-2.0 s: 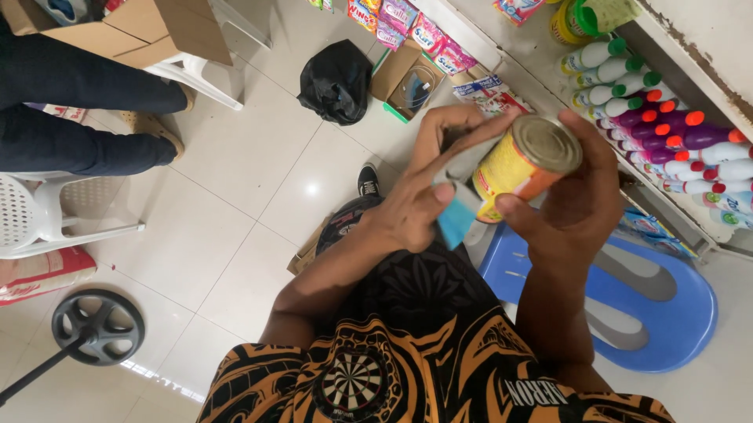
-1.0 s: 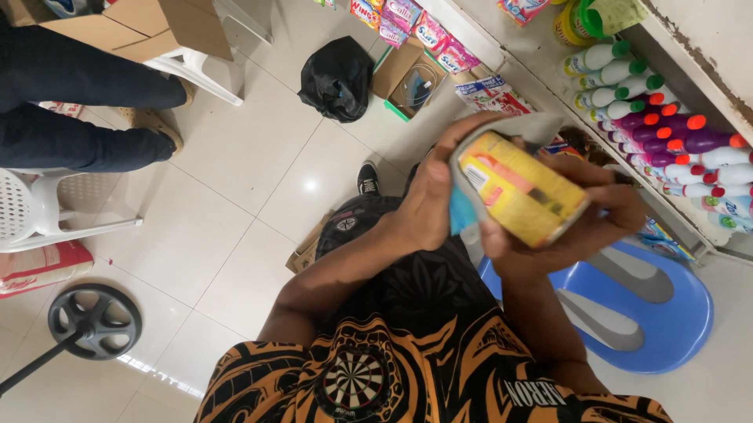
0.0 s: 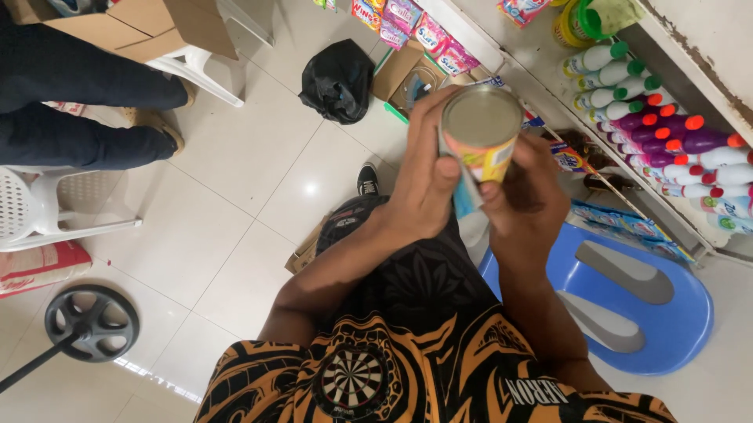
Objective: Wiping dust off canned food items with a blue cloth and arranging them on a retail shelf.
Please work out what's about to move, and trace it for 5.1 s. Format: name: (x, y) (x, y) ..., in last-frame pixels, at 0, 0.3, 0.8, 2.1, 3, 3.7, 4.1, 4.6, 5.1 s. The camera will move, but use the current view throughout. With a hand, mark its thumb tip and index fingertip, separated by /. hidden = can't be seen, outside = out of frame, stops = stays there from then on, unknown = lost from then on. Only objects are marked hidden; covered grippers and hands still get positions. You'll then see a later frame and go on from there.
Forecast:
blue and grey cloth: (462, 188) (463, 170) (459, 171) (460, 194) (467, 187) (460, 188) (460, 213) (455, 194) (484, 182)
orange and yellow beef loaf can: (482, 132) (494, 116) (487, 126) (463, 146) (508, 165) (500, 173) (499, 170) (495, 159) (531, 146)
left hand: (452, 165)/(469, 96) (482, 157)/(459, 78) (484, 161)/(441, 90) (460, 181)/(438, 89) (479, 212)/(463, 108) (486, 166)/(486, 127) (469, 151)/(494, 135) (464, 138)/(482, 111) (499, 166)/(511, 115)
right hand: (476, 184)/(499, 133) (504, 169)/(507, 125) (482, 187)/(511, 125) (458, 213)/(505, 141) (514, 209)/(567, 158) (495, 202)/(571, 147) (477, 200)/(538, 140) (486, 187)/(530, 148) (536, 162)/(595, 132)

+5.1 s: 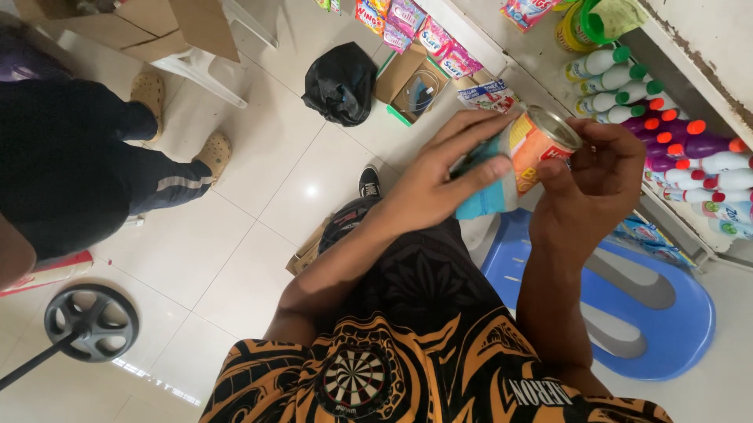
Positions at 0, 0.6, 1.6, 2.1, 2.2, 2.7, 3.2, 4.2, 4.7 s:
blue and grey cloth: (488, 182) (477, 178) (470, 153) (448, 149) (451, 151) (436, 160) (475, 147) (588, 127) (605, 129)
orange and yellow beef loaf can: (535, 147) (489, 160) (484, 160) (466, 155) (469, 157) (461, 162) (507, 124) outside outside
left hand: (503, 166)/(516, 115) (477, 134)/(507, 121) (465, 99)/(486, 112) (438, 88)/(473, 101) (441, 92)/(474, 118) (430, 98)/(470, 117) (464, 106)/(492, 117) (542, 102)/(579, 119) (581, 105)/(607, 95)
right hand: (540, 163)/(599, 134) (492, 185)/(536, 151) (452, 199)/(509, 104) (448, 199)/(491, 109) (447, 195)/(476, 113) (433, 214)/(482, 109) (463, 189)/(541, 76) outside outside

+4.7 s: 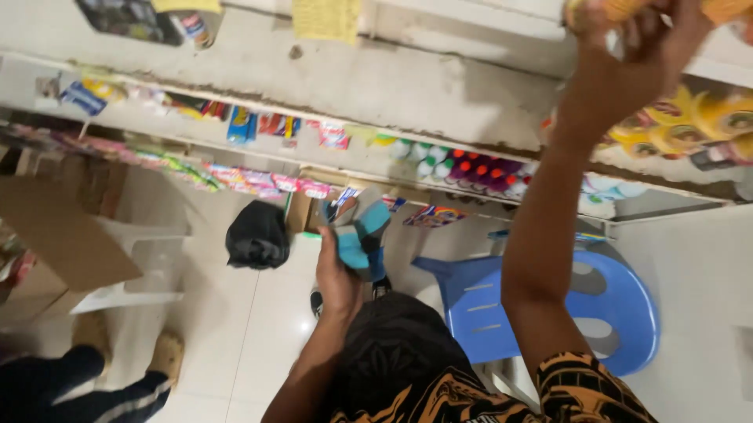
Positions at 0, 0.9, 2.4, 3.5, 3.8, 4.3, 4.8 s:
blue and grey cloth: (359, 231) (384, 225) (388, 227) (372, 234) (347, 231) (264, 248) (231, 326)
orange and yellow beef loaf can: (606, 9) outside outside outside hidden hidden hidden
left hand: (322, 231)/(350, 208) (343, 218)/(375, 194) (352, 219)/(382, 195) (333, 230)/(364, 206) (300, 229)/(333, 201) (211, 267)/(242, 223) (206, 375)/(192, 327)
right hand: (597, 2)/outside outside outside (452, 167)/(461, 149) (415, 184)/(419, 168) (300, 216)/(294, 202) (219, 302)/(204, 298)

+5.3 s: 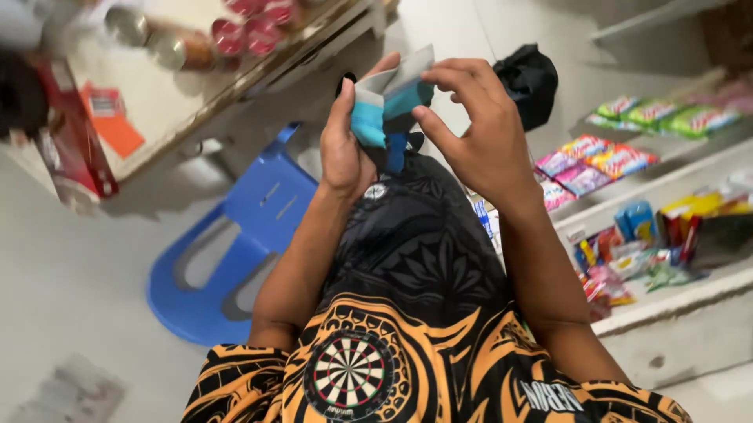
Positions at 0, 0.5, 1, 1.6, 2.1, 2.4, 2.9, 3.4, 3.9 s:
blue and grey cloth: (388, 106) (271, 86) (242, 57) (213, 82) (294, 90) (323, 108) (345, 102) (353, 83) (331, 61)
left hand: (348, 83)/(397, 59) (224, 65)/(266, 33) (208, 51)/(261, 20) (185, 78)/(219, 49) (263, 92)/(294, 59) (296, 115)/(316, 79) (310, 112)/(325, 68) (320, 89)/(343, 46) (298, 62)/(330, 30)
right hand: (417, 116)/(423, 78) (332, 29)/(333, 1) outside (262, 39)/(253, 20) outside outside (308, 17)/outside outside outside

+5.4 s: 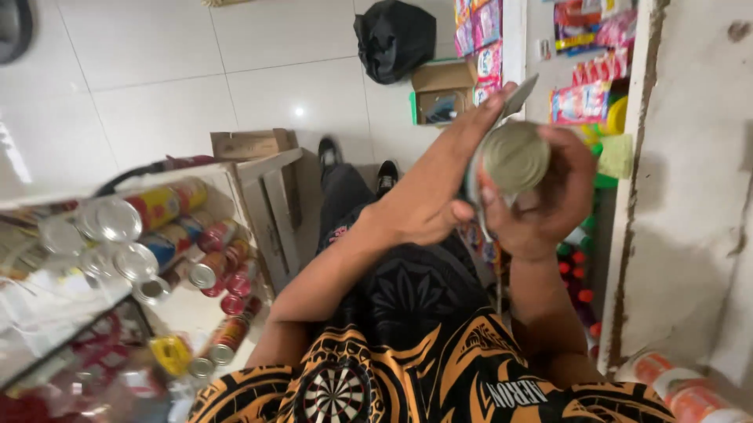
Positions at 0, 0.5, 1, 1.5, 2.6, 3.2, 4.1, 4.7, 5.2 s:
blue and grey cloth: (485, 159) (461, 54) (434, 93) (434, 183) (502, 202) (475, 257) (481, 271) (530, 292) (535, 275)
orange can with gold lid: (512, 162) (489, 62) (466, 99) (464, 178) (514, 246) (493, 274) (502, 286) (487, 279) (491, 269)
left hand: (465, 209)/(503, 100) (450, 43)/outside (433, 25)/(512, 75) (428, 131)/(507, 168) (460, 257)/(529, 209) (478, 298)/(535, 247) (450, 306)/(552, 268) (482, 325)/(546, 278) (493, 312)/(540, 260)
right hand: (491, 183)/(544, 131) (455, 112)/(531, 60) (446, 124)/(500, 106) (461, 219)/(478, 206) (503, 267)/(544, 219) (482, 289)/(534, 241) (511, 302)/(554, 247) (492, 290)/(537, 241) (497, 289)/(544, 251)

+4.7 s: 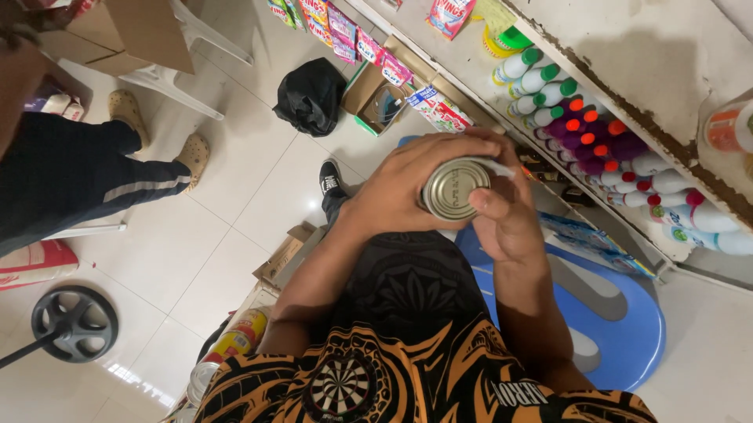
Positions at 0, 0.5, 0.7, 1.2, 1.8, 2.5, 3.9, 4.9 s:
blue and grey cloth: (488, 167) (483, 151) (423, 205) (449, 143) (442, 173) (432, 214) (412, 252) (485, 178)
orange can with gold lid: (458, 189) (458, 180) (456, 193) (431, 170) (441, 189) (460, 207) (438, 251) (458, 201)
left hand: (480, 226)/(488, 145) (485, 209)/(474, 137) (475, 229)/(472, 158) (458, 201)/(435, 130) (452, 218)/(452, 152) (466, 225)/(473, 164) (427, 281)/(458, 238) (475, 235)/(473, 158)
right hand: (472, 194)/(478, 126) (479, 189)/(496, 126) (475, 193)/(476, 129) (450, 166)/(459, 125) (455, 189)/(451, 132) (469, 211)/(464, 133) (441, 270)/(419, 161) (475, 201)/(466, 142)

